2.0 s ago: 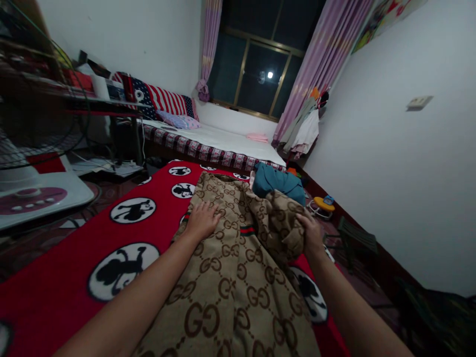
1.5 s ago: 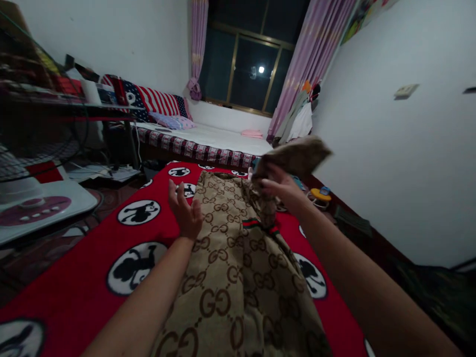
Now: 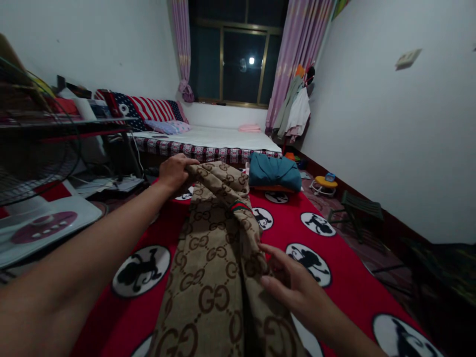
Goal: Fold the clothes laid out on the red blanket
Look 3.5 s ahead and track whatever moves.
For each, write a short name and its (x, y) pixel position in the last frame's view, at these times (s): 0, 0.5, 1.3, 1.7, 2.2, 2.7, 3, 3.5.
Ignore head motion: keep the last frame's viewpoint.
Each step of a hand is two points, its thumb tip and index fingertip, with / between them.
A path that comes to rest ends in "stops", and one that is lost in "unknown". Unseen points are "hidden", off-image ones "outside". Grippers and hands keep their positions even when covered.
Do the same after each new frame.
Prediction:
tan monogram-patterned garment: (219, 253) (215, 247) (221, 224) (224, 227) (225, 226) (223, 227) (224, 226) (221, 236)
left hand: (187, 172)/(198, 164) (181, 191)/(181, 188) (211, 196)/(205, 186) (212, 199)/(206, 186) (220, 202)/(211, 194) (218, 200)/(206, 192) (217, 200)/(203, 193) (213, 202)/(205, 194)
right hand: (260, 280)/(254, 249) (210, 285)/(205, 254) (233, 181)/(230, 182) (231, 188)/(234, 184) (234, 188)/(235, 178) (228, 184)/(228, 183) (231, 187)/(234, 181) (220, 198)/(221, 193)

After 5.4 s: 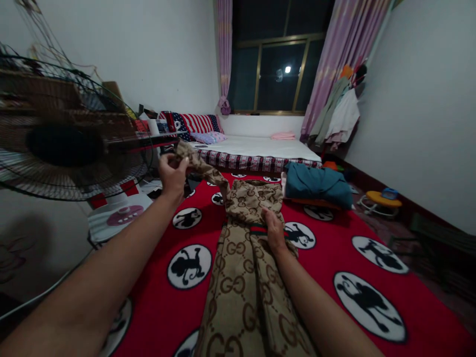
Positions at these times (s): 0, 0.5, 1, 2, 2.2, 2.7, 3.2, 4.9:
tan monogram-patterned garment: (244, 253) (257, 260) (258, 269) (264, 243) (266, 240) (263, 247) (263, 247) (264, 210)
left hand: (188, 154)/(178, 149) outside (275, 227)/(277, 214) (260, 232)/(268, 232) (262, 228)/(267, 216) (263, 221)/(259, 208) (244, 210)/(243, 200) (240, 189)/(240, 195)
right hand: (267, 213)/(260, 209) (283, 205)/(270, 211) (269, 243)/(266, 235) unknown

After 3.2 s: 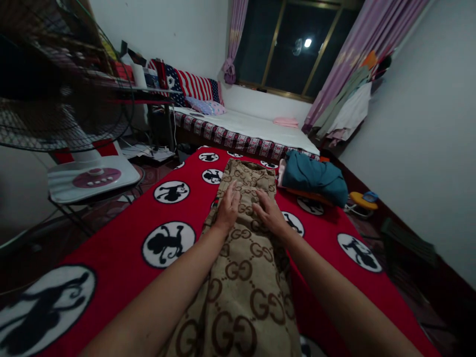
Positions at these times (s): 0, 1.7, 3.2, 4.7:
tan monogram-patterned garment: (244, 253) (261, 195) (258, 216) (248, 218)
left hand: (238, 193)/(237, 181) (241, 168)/(238, 175) (244, 207)/(248, 184) (235, 181)/(224, 177)
right hand: (252, 205)/(251, 191) (298, 186)/(291, 187) (288, 219)/(288, 197) (272, 193)/(283, 191)

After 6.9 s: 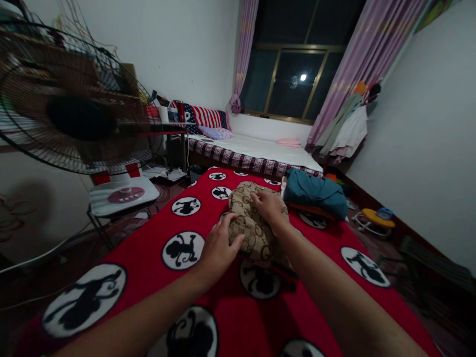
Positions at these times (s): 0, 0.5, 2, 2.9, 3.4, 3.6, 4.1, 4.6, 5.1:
tan monogram-patterned garment: (254, 228) (270, 215) (273, 252) (273, 252) (274, 254) (275, 253) (272, 254) (278, 248) (275, 245)
left hand: (240, 235)/(238, 218) (242, 247)/(251, 242) (282, 242)/(285, 225) (278, 243)/(283, 238) (280, 247)/(279, 235) (283, 259)/(280, 236) (282, 246)/(278, 228) (280, 209)/(272, 197) (283, 220)/(275, 208)

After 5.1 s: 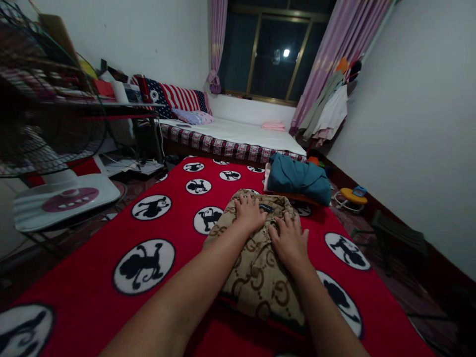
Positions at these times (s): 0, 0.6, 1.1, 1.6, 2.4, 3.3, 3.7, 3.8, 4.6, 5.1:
tan monogram-patterned garment: (257, 253) (257, 253) (257, 253) (257, 253) (257, 253) (254, 256) (266, 276) (254, 278) (264, 276) (436, 127)
left hand: (266, 212)/(257, 198) (242, 197)/(244, 189) (246, 219)/(241, 203) (239, 258)/(243, 241) (253, 249)/(257, 227) (220, 252)/(209, 231) (259, 353)/(262, 281) outside/(276, 306) outside/(270, 319) (356, 241)/(373, 223)
right hand: (270, 222)/(274, 215) (268, 217)/(271, 206) (267, 222)/(271, 209) (256, 269)/(265, 228) (258, 242)/(258, 223) (286, 253)/(300, 242) (290, 243)/(298, 225) (266, 272)/(276, 234) (284, 271)/(287, 249) (390, 177)/(441, 170)

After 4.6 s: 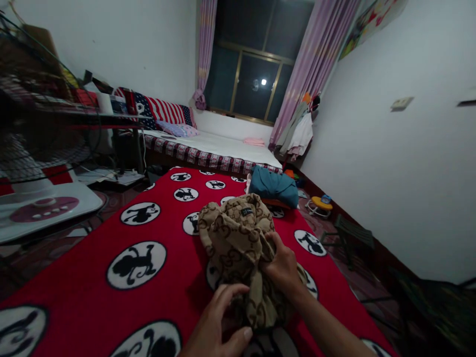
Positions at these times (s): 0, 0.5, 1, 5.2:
tan monogram-patterned garment: (244, 253) (323, 156) (272, 178) (175, 190)
stack of folded clothes with teal garment: (273, 188) (273, 188) (273, 188) (212, 179)
left hand: (248, 334)/(249, 290) (297, 218)/(305, 206) (249, 217)/(251, 209) (222, 200)/(234, 183)
right hand: (261, 257)/(263, 240) (320, 182)/(344, 177) (277, 177)/(287, 179) unknown

